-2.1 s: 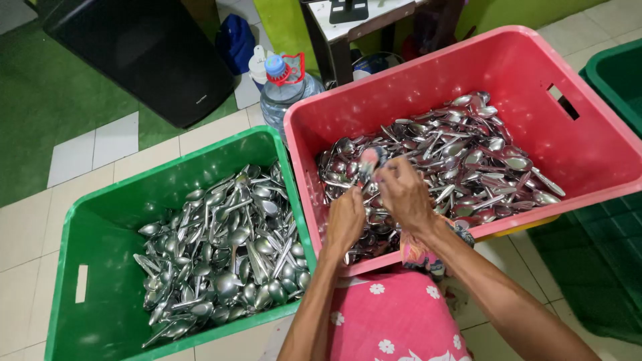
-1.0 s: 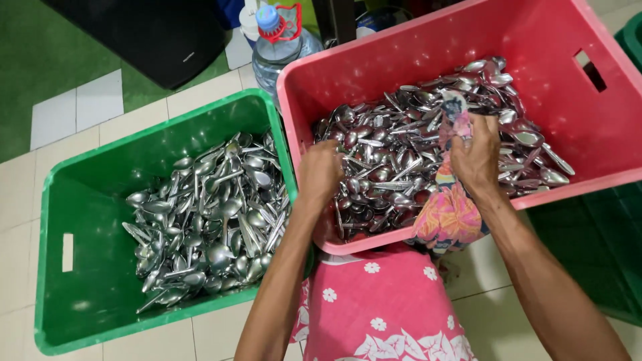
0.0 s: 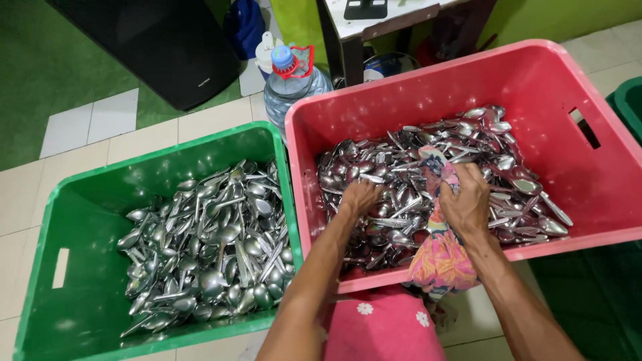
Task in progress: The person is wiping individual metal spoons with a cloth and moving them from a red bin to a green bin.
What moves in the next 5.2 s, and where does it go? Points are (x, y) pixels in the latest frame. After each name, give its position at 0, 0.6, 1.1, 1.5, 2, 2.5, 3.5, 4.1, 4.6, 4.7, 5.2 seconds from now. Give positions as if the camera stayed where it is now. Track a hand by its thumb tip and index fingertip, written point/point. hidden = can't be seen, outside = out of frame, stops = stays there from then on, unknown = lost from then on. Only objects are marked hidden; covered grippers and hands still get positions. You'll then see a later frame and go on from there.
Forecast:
floral cloth: (439, 241) (438, 245) (441, 245) (442, 248) (446, 254) (427, 264) (423, 255) (423, 264) stops
metal spoon: hidden hidden hidden hidden (358, 205) (366, 197) (379, 192) (365, 198) (367, 198) (370, 200) (379, 204)
left hand: (366, 200)/(371, 191) (335, 179)/(332, 178) (342, 202)/(334, 200) (358, 227)/(339, 206) (357, 216)/(362, 212) (363, 207)/(377, 218) (363, 211)/(374, 224) (364, 212)/(374, 223) (357, 210)/(374, 213) (366, 213)/(381, 218) (371, 216)/(382, 225)
right hand: (445, 186)/(444, 172) (444, 185)/(443, 172) (444, 186)/(444, 173) (442, 184)/(445, 174) (442, 178)/(445, 173) (381, 190)/(379, 182) (412, 164)/(412, 162) (383, 192)/(380, 190) (391, 182)/(393, 182) (383, 189)/(386, 185) (388, 187)/(393, 183)

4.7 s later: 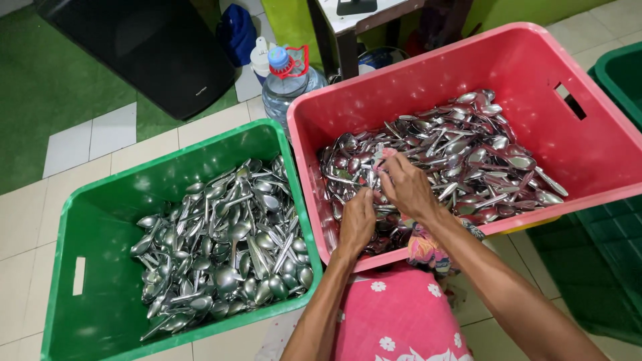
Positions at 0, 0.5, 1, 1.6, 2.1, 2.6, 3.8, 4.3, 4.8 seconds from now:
floral cloth: (426, 243) (426, 242) (422, 234) (422, 237) (423, 234) (416, 217) (424, 213) (420, 212) (418, 212)
metal spoon: (371, 183) (380, 186) (378, 194) (375, 178) (374, 182) (383, 179) (408, 183) (404, 181) (402, 175)
left hand: (368, 193)/(383, 198) (373, 195)/(384, 204) (359, 194)/(372, 201) (367, 189)/(378, 200) (374, 196)/(380, 202) (377, 195)/(379, 180) (407, 202)/(415, 198) (398, 197)/(402, 191) (394, 192)/(393, 178)
right hand: (382, 172)/(384, 169) (387, 170)/(392, 166) (406, 155)/(406, 155) (387, 156)/(382, 151) (393, 153)/(385, 154) (394, 159)/(391, 155) (433, 143)/(423, 146) (431, 143)/(421, 147) (423, 141)/(417, 149)

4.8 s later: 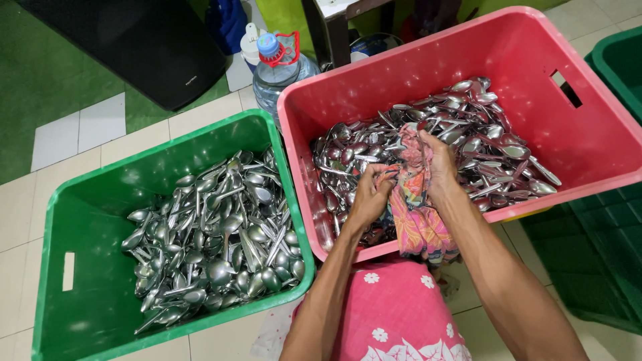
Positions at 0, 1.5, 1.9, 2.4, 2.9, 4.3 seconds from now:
floral cloth: (416, 206) (415, 224) (416, 236) (401, 193) (408, 219) (398, 226)
metal spoon: (399, 168) (345, 160) (337, 152) (339, 145) (353, 154) (337, 161)
left hand: (392, 185)/(390, 171) (327, 137)/(338, 134) (320, 132)/(322, 134) (336, 138)/(330, 139) (351, 148)/(346, 149) (322, 140)/(324, 142)
right hand: (421, 133)/(415, 141) (367, 190)/(353, 169) (361, 176)/(376, 180) (396, 139)/(394, 124) (359, 173)/(362, 176) (367, 197)/(369, 206)

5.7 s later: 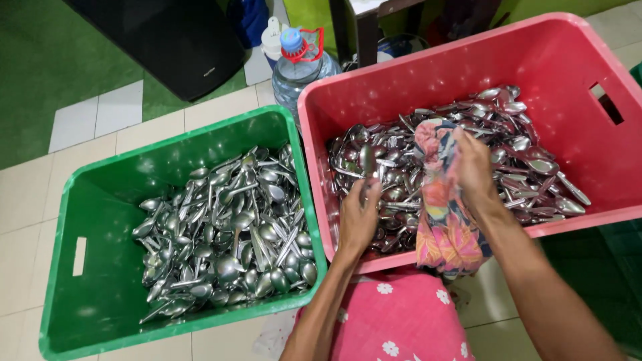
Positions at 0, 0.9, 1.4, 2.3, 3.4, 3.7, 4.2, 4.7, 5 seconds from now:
floral cloth: (443, 206) (479, 202) (475, 203) (453, 216) (431, 214) (434, 223) (421, 222) (448, 218) (451, 225)
metal spoon: (366, 172) (396, 147) (395, 134) (380, 165) (384, 165) (404, 201) (357, 157) (383, 156) (360, 159)
left hand: (378, 189)/(381, 187) (399, 161)/(420, 162) (396, 151)/(416, 155) (371, 182)/(384, 180) (388, 162)/(372, 154) (388, 156)/(389, 156) (338, 138)/(350, 133) (381, 133)/(388, 122) (345, 129)/(358, 135)
right hand: (461, 132)/(454, 127) (589, 143)/(579, 144) (534, 175)/(536, 209) (424, 138)/(435, 132) (389, 163)/(395, 160) (385, 174)/(393, 171) (375, 192)/(379, 190) (386, 177)/(381, 154) (371, 198)/(369, 179)

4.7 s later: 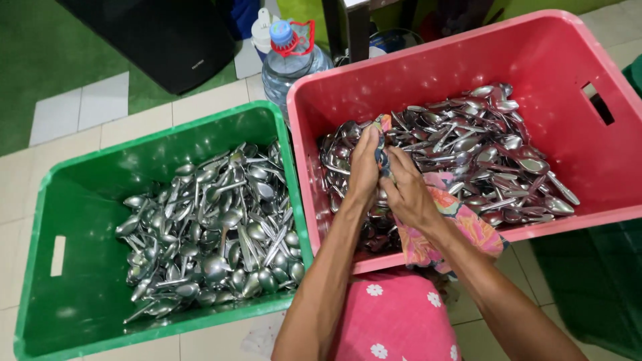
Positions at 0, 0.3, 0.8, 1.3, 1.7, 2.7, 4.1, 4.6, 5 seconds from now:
floral cloth: (446, 221) (450, 227) (463, 184) (482, 201) (479, 192) (466, 206) (450, 218) stops
metal spoon: (380, 155) (357, 158) hidden hidden hidden hidden hidden hidden hidden
metal spoon: hidden hidden hidden hidden hidden (362, 148) (353, 177) (355, 170) (351, 173)
left hand: (377, 132)/(385, 120) (341, 128)/(354, 133) (213, 115)/(211, 123) (334, 151)/(331, 139) (394, 172)/(395, 171) (354, 152)/(358, 148) (348, 175)/(351, 173) stops
right hand: (383, 178)/(378, 153) (368, 198)/(366, 179) (476, 123)/(475, 121) (516, 132)/(513, 125) (500, 130)/(500, 114) (469, 135)/(478, 122) (384, 163)/(368, 144) (397, 158)/(382, 134) (367, 159)/(364, 136)

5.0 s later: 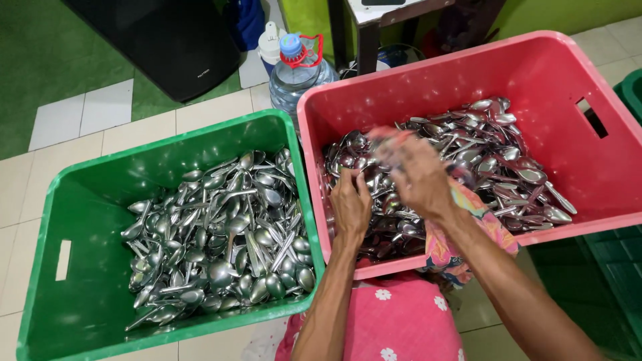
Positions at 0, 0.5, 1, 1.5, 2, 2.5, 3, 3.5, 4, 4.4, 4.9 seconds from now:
floral cloth: (459, 223) (442, 229) (440, 227) (440, 219) (438, 218) (440, 234) (441, 235) (441, 237) (455, 227) stops
metal spoon: (361, 174) (367, 178) (363, 178) (411, 133) (419, 128) (374, 154) (369, 157) (342, 163) (384, 171) (387, 171) (389, 174)
left hand: (357, 176)/(360, 173) (359, 171)/(359, 172) (351, 169)/(353, 168) (424, 208)/(421, 212) (418, 204)/(416, 211) (388, 167)/(396, 174) (381, 169)/(385, 167) (342, 159)/(360, 161) (383, 182)/(391, 190) (386, 182)/(395, 194) (386, 187)/(396, 200)
right hand: (381, 160)/(377, 138) (387, 188)/(388, 187) (398, 199)/(397, 198) (422, 152)/(424, 159) (421, 144)/(436, 143) (393, 175)/(393, 171) (384, 178)/(388, 176) (377, 201)/(380, 207) (388, 175)/(393, 166) (393, 169)/(399, 169) (393, 165)/(390, 160)

